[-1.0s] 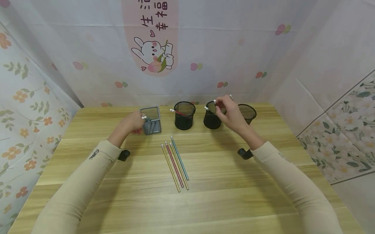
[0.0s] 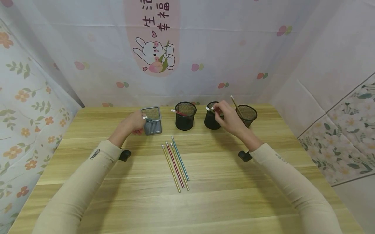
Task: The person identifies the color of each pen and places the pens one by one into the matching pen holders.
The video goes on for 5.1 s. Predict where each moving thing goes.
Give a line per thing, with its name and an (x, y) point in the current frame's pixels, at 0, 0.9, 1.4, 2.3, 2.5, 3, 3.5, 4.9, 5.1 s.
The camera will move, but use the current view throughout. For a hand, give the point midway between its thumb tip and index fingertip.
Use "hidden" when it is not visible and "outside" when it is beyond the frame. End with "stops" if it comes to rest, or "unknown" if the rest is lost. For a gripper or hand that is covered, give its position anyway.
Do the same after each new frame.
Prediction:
right hand: (216, 111) (218, 105) (213, 110) (204, 124) (201, 128) (195, 134) (194, 138) (182, 153) (181, 154)

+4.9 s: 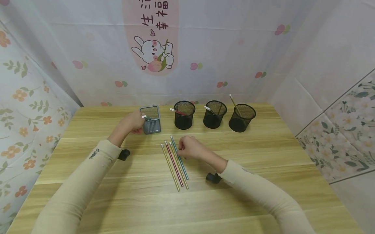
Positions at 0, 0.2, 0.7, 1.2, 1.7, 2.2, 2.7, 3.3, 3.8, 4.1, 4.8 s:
blue pencil with white eraser: (180, 158) (180, 158) (181, 157) (184, 157) (185, 151) (178, 140) (172, 126) (169, 115) (160, 114) (156, 116) (152, 121)
right hand: (181, 152) (180, 153) (181, 153) (182, 154) (184, 147) (179, 138) (174, 127) (171, 117) (163, 114) (159, 113) (156, 118)

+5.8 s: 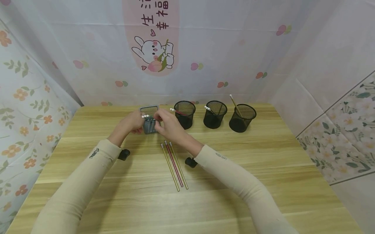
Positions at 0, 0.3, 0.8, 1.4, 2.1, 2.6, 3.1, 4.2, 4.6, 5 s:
yellow pencil with white eraser: (179, 166) (179, 166) (179, 166) (179, 166) (181, 165) (183, 165) (185, 163) (188, 148) (192, 137) (197, 125)
right hand: (157, 121) (159, 122) (165, 129) (173, 146) (177, 153) (177, 154) (177, 152) (183, 134) (188, 124) (196, 117)

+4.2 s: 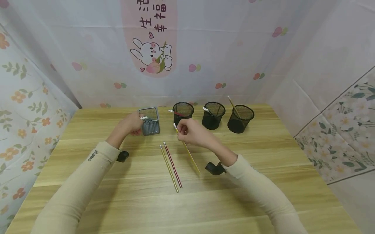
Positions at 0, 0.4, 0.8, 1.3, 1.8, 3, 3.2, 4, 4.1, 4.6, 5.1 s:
yellow pencil with white eraser: (187, 149) (190, 137) (195, 126) (210, 117) (225, 106) (248, 92) (248, 94) (239, 110) (239, 111) stops
right hand: (181, 135) (187, 125) (194, 117) (210, 106) (226, 95) (255, 83) (255, 84) (241, 104) (239, 105) (238, 107) (230, 110)

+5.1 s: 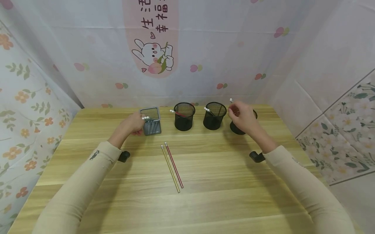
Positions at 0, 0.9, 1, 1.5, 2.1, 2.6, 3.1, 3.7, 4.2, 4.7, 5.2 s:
red pencil with white eraser: (174, 165) (174, 165) (174, 165) (174, 165) (174, 165) (174, 165) (177, 163) (179, 163) (182, 163) (189, 155) (192, 147)
right hand: (231, 110) (208, 129) (206, 130) (194, 138) (181, 146) (172, 153) (174, 155) (176, 156) (177, 156) (182, 149) (186, 142)

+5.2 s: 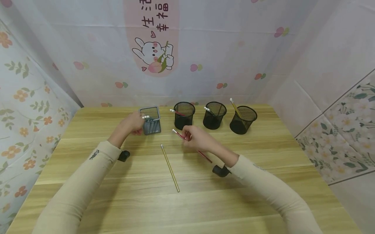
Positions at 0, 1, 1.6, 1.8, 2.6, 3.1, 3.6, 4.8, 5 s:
red pencil with white eraser: (192, 146) (194, 134) (197, 125) (197, 122) (197, 114) (195, 108) (194, 103) (185, 111) (185, 112)
right hand: (187, 141) (191, 130) (195, 121) (195, 119) (197, 110) (196, 106) (195, 101) (185, 107) (185, 109)

